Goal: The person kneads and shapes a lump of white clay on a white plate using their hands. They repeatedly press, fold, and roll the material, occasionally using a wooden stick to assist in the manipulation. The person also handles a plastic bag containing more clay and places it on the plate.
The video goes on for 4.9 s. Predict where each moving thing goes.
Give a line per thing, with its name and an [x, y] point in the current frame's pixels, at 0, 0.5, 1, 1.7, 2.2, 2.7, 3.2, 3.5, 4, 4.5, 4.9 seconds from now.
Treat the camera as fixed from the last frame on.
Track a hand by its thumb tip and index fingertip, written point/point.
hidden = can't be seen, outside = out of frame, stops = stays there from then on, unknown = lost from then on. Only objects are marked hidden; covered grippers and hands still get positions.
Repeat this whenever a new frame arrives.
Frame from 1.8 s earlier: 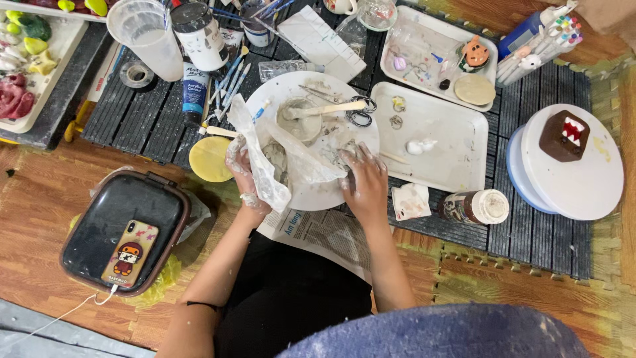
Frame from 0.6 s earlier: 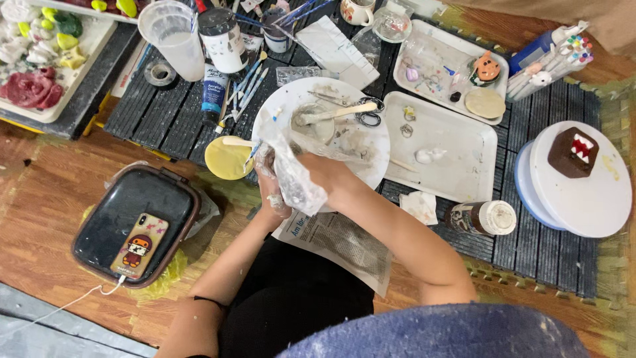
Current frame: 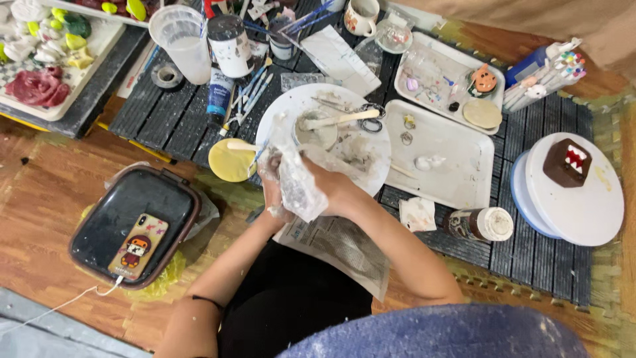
clear plastic bag of clay: [296, 174] [307, 187] [309, 194] [316, 188] [309, 190] [307, 178] [306, 178] [303, 174] [302, 174] [305, 165] [301, 165]
lump of white-grey clay: hidden hidden hidden hidden hidden hidden [392, 182] [371, 161] [356, 150] [342, 154] [351, 150]
left hand: [293, 162]/[279, 148] [297, 185]/[273, 147] [291, 161]/[287, 149] [273, 162]/[276, 150] [269, 161]/[273, 153] [278, 160]/[264, 143] [279, 161]/[262, 146] [256, 162]/[264, 147] [261, 160]/[263, 147] [295, 174]/[264, 144] [279, 160]/[261, 140]
right hand: [295, 208]/[291, 151] [292, 195]/[295, 159] [294, 196]/[295, 166] [302, 176]/[294, 162] [296, 174]/[285, 165] [342, 184]/[313, 177] [405, 172]/[391, 170] [359, 176]/[383, 152] [336, 159]/[359, 134] [328, 160]/[339, 154] [343, 174]/[357, 135]

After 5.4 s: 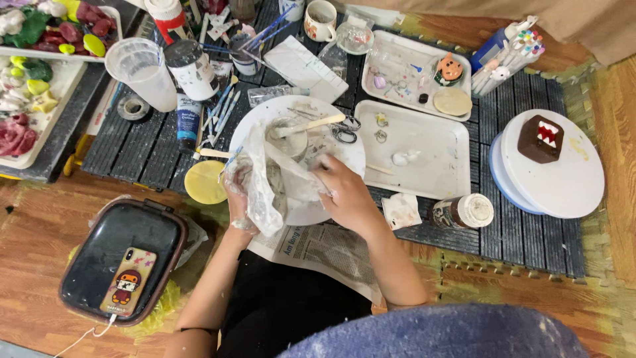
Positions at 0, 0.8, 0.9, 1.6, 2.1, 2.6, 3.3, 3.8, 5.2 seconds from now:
clear plastic bag of clay: [275, 179] [333, 30] [335, 25] [364, 80] stops
lump of white-grey clay: [318, 159] [318, 159] [318, 159] [318, 159] [318, 159] [316, 161] [355, 142] [356, 152] [319, 185]
left hand: [264, 183]/[245, 159] [283, 227]/[273, 170] [285, 228]/[275, 171] [293, 218]/[277, 173] [278, 218]/[269, 170] [294, 200]/[278, 166] [287, 194]/[274, 161] [292, 192]/[279, 167] [303, 212]/[307, 190]
right hand: [318, 194]/[309, 170] outside [390, 4]/[395, 0] [378, 159]/[376, 137] [376, 169]/[374, 161] [315, 178]/[317, 150] [347, 136]/[347, 135] [379, 126]/[362, 153] [315, 204]/[321, 171]

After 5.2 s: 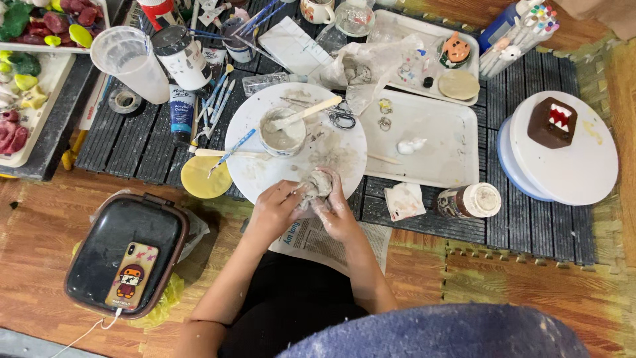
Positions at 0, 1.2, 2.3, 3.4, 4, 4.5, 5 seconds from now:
lump of white-grey clay: [317, 185] [332, 172] [313, 187] [321, 192] [315, 187] [325, 189] [328, 192]
left hand: [301, 211]/[304, 189] [322, 193]/[319, 171] [308, 200]/[292, 169] [309, 209]/[302, 181] [297, 195]/[291, 175] [300, 208]/[298, 183] [301, 204]/[295, 181]
right hand: [313, 202]/[319, 168] [330, 186]/[337, 154] [320, 192]/[315, 170] [319, 202]/[323, 180] [322, 195]/[321, 171] [327, 189]/[331, 175] [332, 185]/[331, 171]

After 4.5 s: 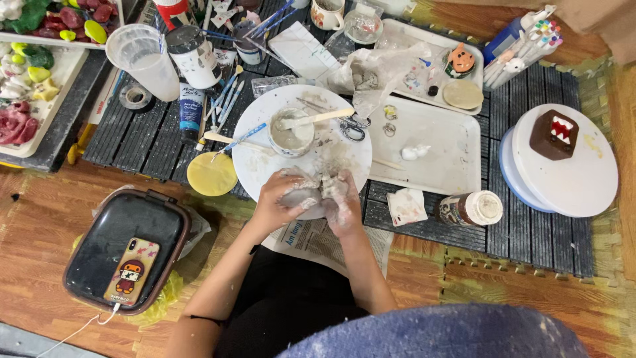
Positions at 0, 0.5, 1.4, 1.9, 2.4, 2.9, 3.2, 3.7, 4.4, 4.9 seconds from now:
lump of white-grey clay: [332, 188] [335, 190] [330, 185] [333, 187] [320, 185] [317, 188] [331, 182] [335, 167] [332, 169] [335, 163]
left hand: [306, 206]/[305, 181] [308, 202]/[302, 179] [301, 194]/[301, 182] [296, 188]/[287, 167] [307, 201]/[299, 167] [309, 204]/[295, 166] [307, 204]/[294, 180] [297, 206]/[287, 179] [270, 187]/[284, 175] [288, 193]/[295, 176]
right hand: [333, 188]/[338, 175] [339, 184]/[338, 170] [328, 197]/[333, 165] [324, 200]/[328, 175] [325, 195]/[326, 167] [327, 185]/[323, 185] [355, 169]/[344, 186] [335, 164]/[337, 155] [327, 182]/[343, 152] [330, 178]/[339, 146]

